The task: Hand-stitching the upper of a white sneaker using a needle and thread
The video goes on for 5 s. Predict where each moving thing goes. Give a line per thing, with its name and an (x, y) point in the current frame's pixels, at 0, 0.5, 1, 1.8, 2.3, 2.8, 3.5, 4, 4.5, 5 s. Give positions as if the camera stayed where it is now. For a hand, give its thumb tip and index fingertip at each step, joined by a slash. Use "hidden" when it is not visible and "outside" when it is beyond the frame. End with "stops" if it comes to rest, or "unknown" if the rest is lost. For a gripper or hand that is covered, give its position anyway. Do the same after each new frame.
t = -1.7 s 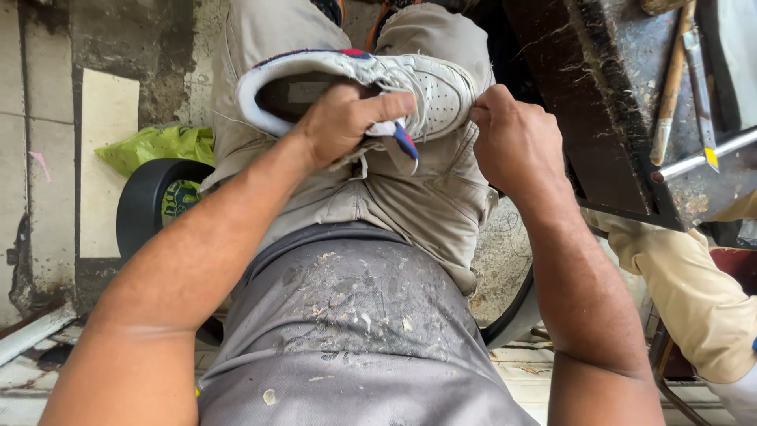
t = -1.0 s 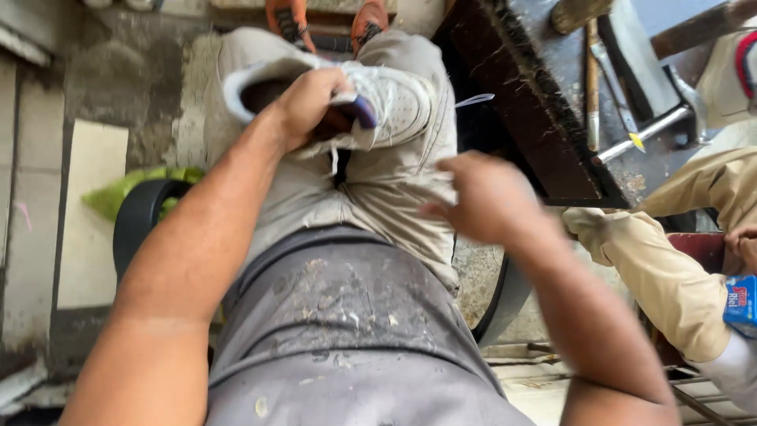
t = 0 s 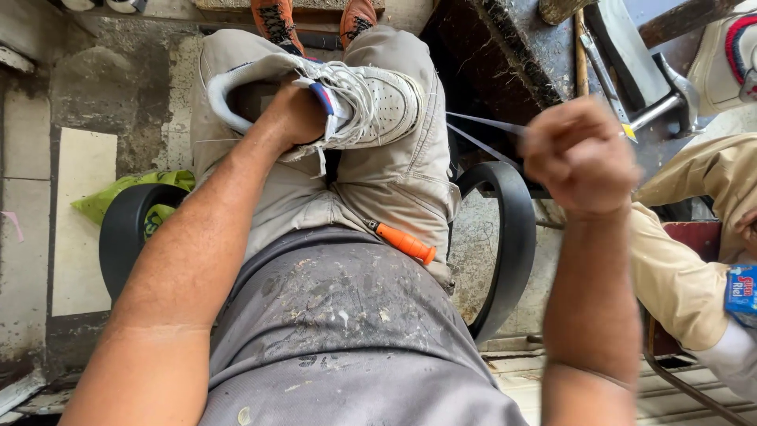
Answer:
white sneaker: (328, 99) (333, 105) (326, 111) (324, 113) (328, 110) (340, 99) (359, 93) (354, 101) (342, 101) (334, 102)
orange-handled stitching awl: (396, 238) (396, 238) (396, 238) (396, 238) (396, 238) (399, 233) (485, 130) (467, 107) (480, 144) (470, 188)
white thread: (485, 123) (468, 77) (191, 102) (155, 158) hidden hidden hidden (267, 129) stops
right hand: (556, 167)/(537, 155) (425, 147)/(448, 64) (682, 130)/(685, 139) (400, 122)/(446, 124) (434, 164)/(453, 150) (421, 251)/(412, 233) (466, 166)/(481, 138) (433, 136)/(459, 120) (465, 174)/(481, 142) (471, 204)/(473, 178)

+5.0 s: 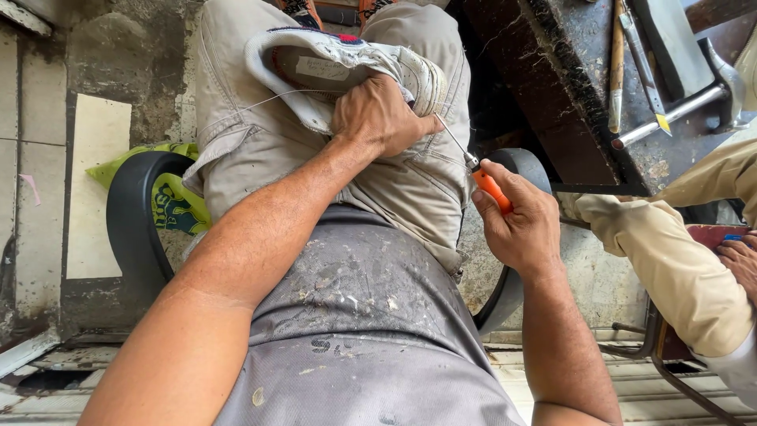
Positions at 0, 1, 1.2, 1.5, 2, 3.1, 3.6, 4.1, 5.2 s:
orange-handled stitching awl: (480, 175) (482, 161) (484, 153) (486, 149) (487, 144) (485, 151) (478, 152) (479, 157) (472, 146)
left hand: (445, 122)/(387, 97) (450, 123)/(384, 91) (449, 122)/(384, 88) (449, 121)/(382, 87) (447, 120)/(383, 90) (434, 119)/(388, 114) (428, 121)/(380, 107) (426, 120)/(381, 105) (427, 118)/(375, 126)
right hand: (480, 190)/(484, 163) (491, 175)/(488, 148) (495, 169)/(486, 143) (494, 162)/(487, 156) (489, 151)/(484, 129) (498, 168)/(490, 146) (490, 169)/(481, 148) (485, 167)/(477, 155) (482, 167)/(475, 150)

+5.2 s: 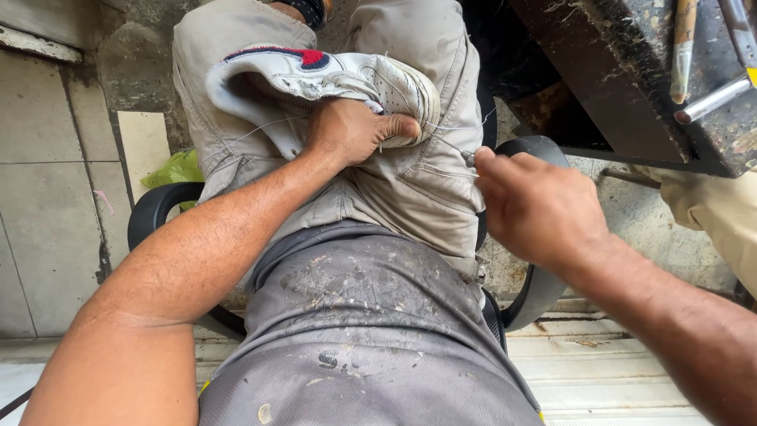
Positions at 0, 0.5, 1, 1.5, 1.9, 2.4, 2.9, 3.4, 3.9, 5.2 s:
white sneaker: (324, 86) (325, 87) (325, 87) (326, 89) (335, 93) (294, 99) (296, 100) (303, 103) (308, 101) (312, 68)
orange-handled stitching awl: (472, 159) (472, 162) (478, 170) (458, 155) (464, 154) (525, 163) (547, 164) (541, 202) (527, 186) (503, 152)
left hand: (420, 124)/(370, 132) (421, 124)/(365, 125) (421, 127)/(369, 114) (426, 134)/(372, 127) (378, 137)/(402, 122) (362, 125)/(382, 124) (357, 121)/(383, 112) (358, 124)/(384, 115) (361, 117)/(387, 99) (294, 86)/(320, 99)
right hand: (484, 184)/(478, 160) (491, 178)/(475, 162) (486, 183)/(472, 168) (467, 173)/(456, 155) (481, 193)/(481, 161) (423, 112)/(455, 115) (429, 120)/(473, 132) (454, 135)/(444, 134) (443, 127)/(446, 128) (327, 125)/(327, 82)

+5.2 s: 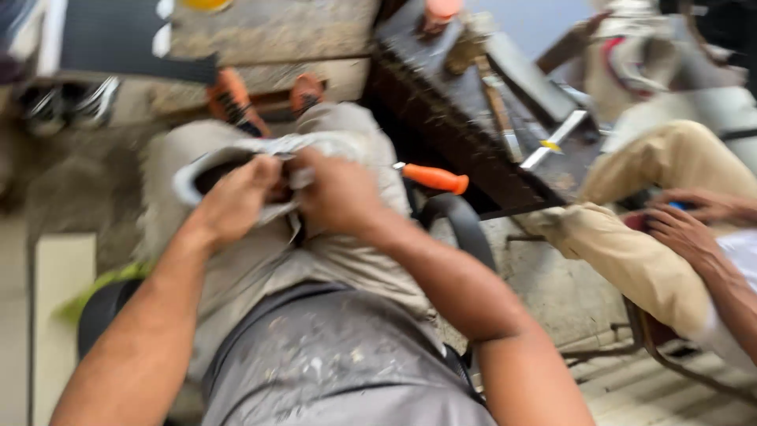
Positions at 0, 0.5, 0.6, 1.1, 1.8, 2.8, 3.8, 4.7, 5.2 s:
white sneaker: (284, 154) (280, 174) (277, 173) (283, 180) (274, 165) (279, 178) (279, 176) (285, 169) (280, 174)
orange-handled stitching awl: (426, 175) (426, 175) (426, 175) (444, 186) (464, 198) (389, 298) (366, 284) stops
white thread: hidden (213, 173) (230, 178) (372, 172) hidden hidden (180, 234) (388, 157) (409, 159)
left hand: (275, 162)/(287, 179) (135, 177)/(102, 150) (156, 179)/(145, 143) (274, 142)/(310, 181) (325, 155)/(318, 176) (242, 170)/(263, 188) (285, 170)/(292, 154) (287, 168)/(290, 165) (242, 193)/(252, 189)
right hand: (295, 194)/(295, 164) (347, 167)/(347, 156) (342, 165)/(341, 155) (384, 173)/(386, 177) (375, 168)/(383, 172) (350, 270)/(357, 220) (382, 186)/(388, 171) (472, 171)/(473, 129) (432, 168)/(446, 143)

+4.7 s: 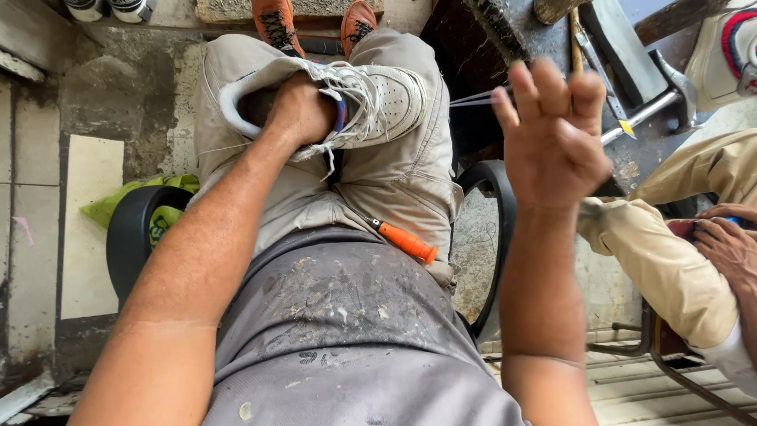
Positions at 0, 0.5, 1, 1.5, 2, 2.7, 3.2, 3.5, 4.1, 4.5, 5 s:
white sneaker: (335, 102) (333, 105) (329, 106) (323, 115) (325, 110) (334, 93) (321, 101) (326, 101) stops
orange-handled stitching awl: (400, 237) (400, 237) (400, 237) (400, 237) (400, 237) (471, 222) (502, 145) (487, 171) (468, 174) (466, 173) (472, 160)
white thread: (473, 99) (473, 113) (155, 100) (171, 155) hidden hidden (463, 156) (447, 181) (256, 128) stops
left hand: (336, 101)/(339, 99) (291, 120)/(300, 118) (13, 77)/outside (19, 136)/(2, 124) (211, 118)/(230, 94) (392, 145)/(360, 131) (434, 151)/(397, 52) (435, 128)/(396, 77) (427, 129)/(399, 82) stops
right hand: (555, 134)/(578, 82) (497, 126)/(520, 100) (408, 128)/(448, 83) (396, 121)/(437, 121) (422, 150)/(439, 126) (470, 235)/(455, 209) (471, 172)/(479, 156) (475, 195)/(490, 163) (468, 191)/(468, 168) (467, 189)/(465, 165) (475, 169)/(465, 152)

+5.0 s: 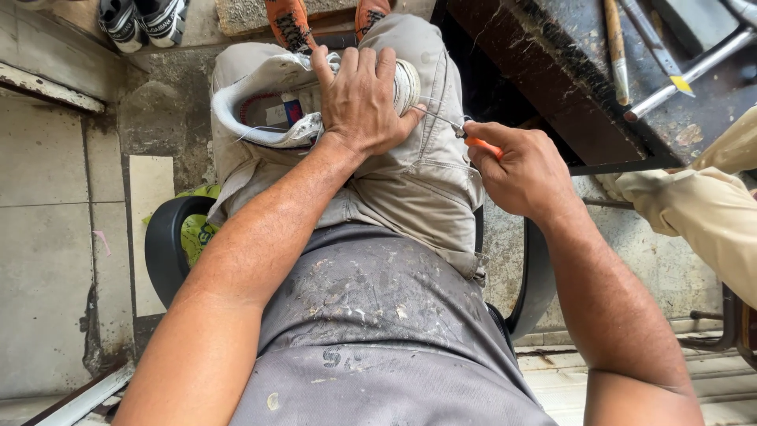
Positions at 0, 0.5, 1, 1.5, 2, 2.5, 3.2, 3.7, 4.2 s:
white sneaker: (311, 99) (336, 94) (316, 102) (323, 96) (333, 102) (338, 108) (340, 116) (337, 107) (330, 108)
orange-handled stitching awl: (471, 138) (477, 137) (475, 140) (477, 140) (483, 133) (474, 124) (471, 128) (435, 100) hidden
left hand: (424, 111)/(385, 65) (303, 87)/(271, 40) (298, 117)/(257, 102) (336, 118)/(337, 110) (352, 74)/(378, 76) (349, 87)/(380, 87) (348, 104)/(379, 105) (351, 80)/(390, 79) (346, 85)/(391, 84)
right hand: (476, 147)/(466, 130) (482, 146)/(471, 130) (477, 149)/(465, 128) (478, 149)/(466, 126) (493, 138)/(475, 115) (487, 145)/(472, 124) (480, 147)/(464, 126) (466, 130)/(438, 104) (477, 142)/(424, 111)

